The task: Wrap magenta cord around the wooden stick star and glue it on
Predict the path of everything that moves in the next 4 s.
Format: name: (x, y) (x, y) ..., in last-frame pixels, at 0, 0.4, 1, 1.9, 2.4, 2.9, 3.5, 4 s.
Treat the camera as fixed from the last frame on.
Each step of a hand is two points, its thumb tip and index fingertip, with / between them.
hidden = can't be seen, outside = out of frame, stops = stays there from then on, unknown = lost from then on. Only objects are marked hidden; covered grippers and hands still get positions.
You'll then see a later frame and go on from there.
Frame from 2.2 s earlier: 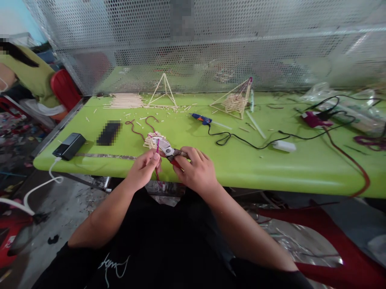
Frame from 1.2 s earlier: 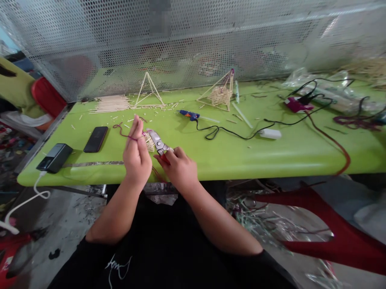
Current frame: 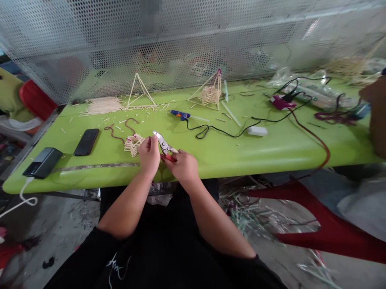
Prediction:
red-handled pruning shears: (166, 150) (167, 150) (161, 143) (170, 152) (163, 172) (159, 171) (156, 169) (155, 168)
magenta cord: (150, 142) (150, 144) (138, 142) (132, 156) (135, 160) (137, 159) (136, 156) (135, 156)
left hand: (158, 135)/(154, 133) (157, 137)/(154, 136) (143, 133)/(144, 144) (131, 155)/(135, 163) (144, 168)/(140, 163) (147, 166)/(141, 166) (146, 165)/(143, 158) (142, 162)/(142, 159)
right hand: (163, 159)/(169, 155) (162, 158)/(171, 163) (159, 146)/(167, 156) (169, 156)/(172, 165) (166, 177)/(174, 185) (163, 177)/(170, 185) (157, 174)/(162, 181) (155, 173)/(159, 178)

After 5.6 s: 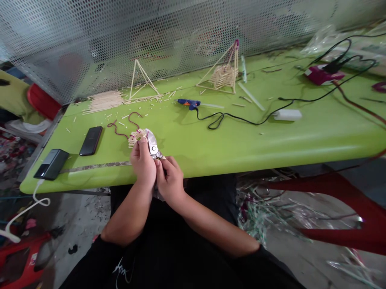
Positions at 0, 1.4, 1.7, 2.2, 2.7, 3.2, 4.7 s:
red-handled pruning shears: (154, 152) (161, 139) (164, 138) (162, 144) (164, 146) (166, 145) (163, 150)
magenta cord: hidden (143, 126) (147, 129) (144, 132) (148, 131) (153, 131) (148, 173)
right hand: (156, 161)/(152, 168) (159, 149)/(156, 159) (161, 148)/(162, 153) (153, 151)/(164, 162) (162, 148)/(163, 166) (162, 152)/(157, 165) (162, 156)/(153, 170)

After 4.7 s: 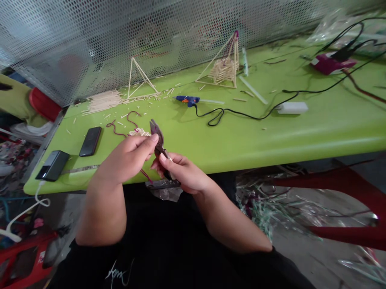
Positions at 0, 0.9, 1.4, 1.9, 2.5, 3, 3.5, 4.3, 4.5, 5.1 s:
red-handled pruning shears: (160, 149) (163, 156) (164, 157) (165, 158) (165, 157) (168, 154) (163, 159) (166, 167) (269, 145) (175, 127)
magenta cord: (145, 173) (148, 139) (138, 138) (141, 137) (143, 134) (147, 142) (144, 144) (144, 146) (103, 148) (99, 163)
left hand: (160, 135)/(143, 158) (154, 134)/(147, 152) (160, 138)/(153, 143) (162, 139)/(153, 143) (165, 136)/(154, 140) (167, 144)/(158, 151) (157, 140)/(140, 158) (157, 140)/(137, 159) (93, 131)/(92, 154) (87, 148)/(90, 164)
right hand: (158, 155)/(151, 170) (170, 162)/(161, 183) (168, 167)/(158, 182) (166, 166)/(156, 180) (166, 165)/(157, 180) (168, 163)/(158, 175) (168, 166)/(170, 188) (174, 173)/(174, 197) (263, 153)/(234, 175) (166, 137)/(180, 140)

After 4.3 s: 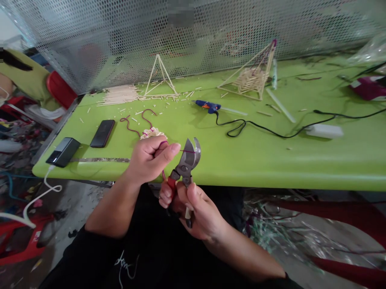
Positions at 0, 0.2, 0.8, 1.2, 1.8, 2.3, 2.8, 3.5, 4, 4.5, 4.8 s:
red-handled pruning shears: (183, 172) (318, 169) (193, 130) (160, 109) (145, 102) stops
magenta cord: (165, 147) (124, 142) (113, 156) (110, 146) (121, 108) (124, 113) (133, 123) (139, 115) (176, 53) (179, 97) (181, 127)
magenta cord: hidden hidden hidden hidden hidden hidden hidden hidden (97, 101) (111, 120) (116, 116)
left hand: (182, 143)/(153, 159) (121, 124)/(110, 146) (106, 139)/(103, 155) (106, 124)/(114, 136) (122, 92)/(137, 99) (116, 87)/(127, 86) (133, 93)/(142, 95) (139, 98)/(139, 102) (102, 87)/(108, 97) (120, 94)/(121, 101) (129, 105)/(121, 105)
right hand: (196, 181)/(187, 204) (313, 178)/(261, 193) (182, 139)/(196, 145) (160, 100)/(164, 99) (134, 100)/(140, 101) (146, 97)/(147, 104) (135, 111)/(135, 114) (138, 94)/(144, 100) outside unknown

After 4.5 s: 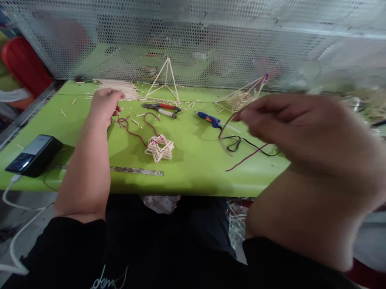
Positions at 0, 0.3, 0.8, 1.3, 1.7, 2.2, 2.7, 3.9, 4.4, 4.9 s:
magenta cord: (208, 108) (211, 141) (183, 112) (191, 131) (198, 145) (182, 150) (173, 131) (181, 142) (178, 144) (173, 147)
magenta cord: (120, 120) (130, 118) stops
left hand: (122, 90)/(120, 97) (132, 103)/(121, 102) (175, 148)/(181, 133) (162, 125)/(156, 127) (159, 137)/(156, 135) (169, 138)/(162, 136) (169, 133)/(164, 134) (148, 158)/(152, 137) (151, 156)/(151, 146) (153, 159)/(151, 139)

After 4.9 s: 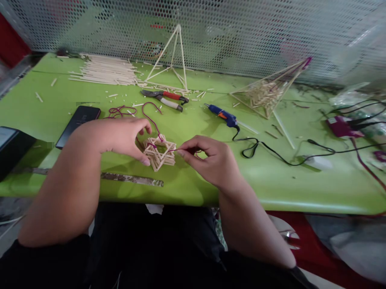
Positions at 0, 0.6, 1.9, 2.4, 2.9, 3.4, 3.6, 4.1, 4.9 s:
magenta cord: (176, 150) (175, 150) (172, 148) (177, 141) (177, 141) (174, 146) (177, 145) (177, 151) (176, 151)
left hand: (149, 163)/(148, 135) (158, 140)/(161, 140) (157, 137)/(157, 146) (169, 140)/(166, 144) (165, 138)/(162, 140) (170, 143)/(169, 144) (170, 143)/(167, 146) (166, 144)/(164, 146) (155, 146)/(158, 150)
right hand: (177, 151)/(177, 153) (178, 151)/(174, 155) (176, 150)/(174, 151) (181, 145)/(181, 145) (183, 142)/(181, 138) (173, 148)/(172, 145) (178, 145)/(180, 148) (181, 153)/(183, 157) (178, 154)/(178, 157)

